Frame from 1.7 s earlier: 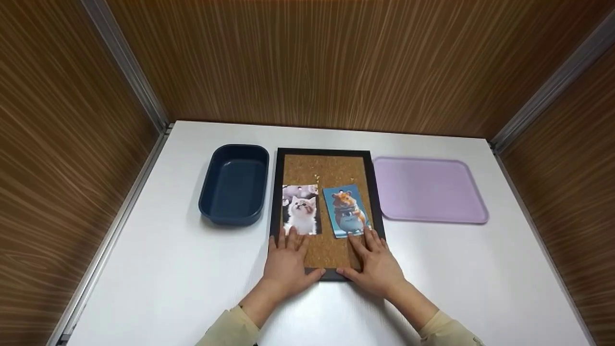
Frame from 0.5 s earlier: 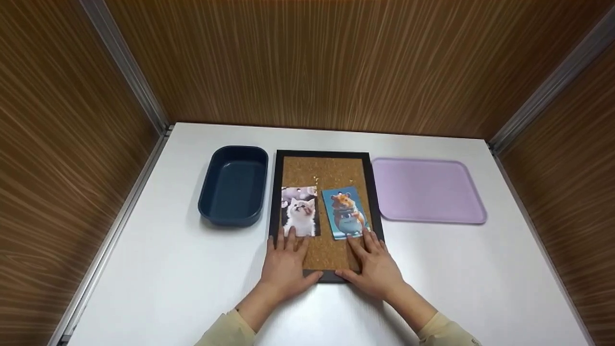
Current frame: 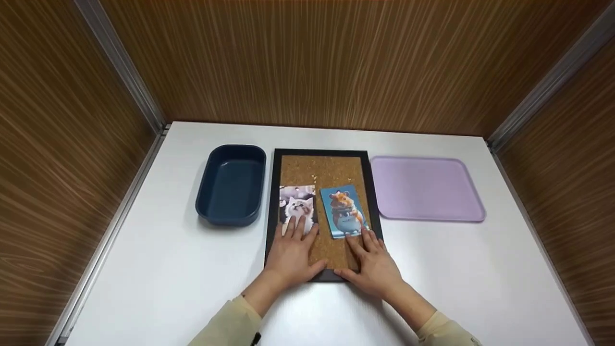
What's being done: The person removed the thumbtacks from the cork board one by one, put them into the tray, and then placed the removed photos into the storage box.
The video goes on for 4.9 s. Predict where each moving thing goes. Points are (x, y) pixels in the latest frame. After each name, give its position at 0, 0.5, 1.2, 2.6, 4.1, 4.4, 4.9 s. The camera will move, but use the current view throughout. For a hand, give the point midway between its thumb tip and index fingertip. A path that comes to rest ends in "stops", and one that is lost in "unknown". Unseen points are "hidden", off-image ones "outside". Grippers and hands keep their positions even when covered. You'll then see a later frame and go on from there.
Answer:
left hand: (327, 240) (342, 219) (346, 217) unknown
right hand: (347, 249) (347, 250) (346, 249) (352, 244) (356, 186) (351, 181) (345, 182)

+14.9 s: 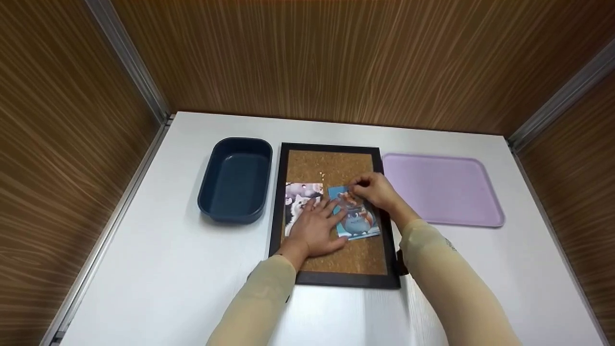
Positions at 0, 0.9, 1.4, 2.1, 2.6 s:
small metal thumbtack: (351, 186) (354, 183) (360, 179) (371, 173) (382, 176)
right hand: (355, 185) (357, 183) (364, 178) (377, 173) (388, 175)

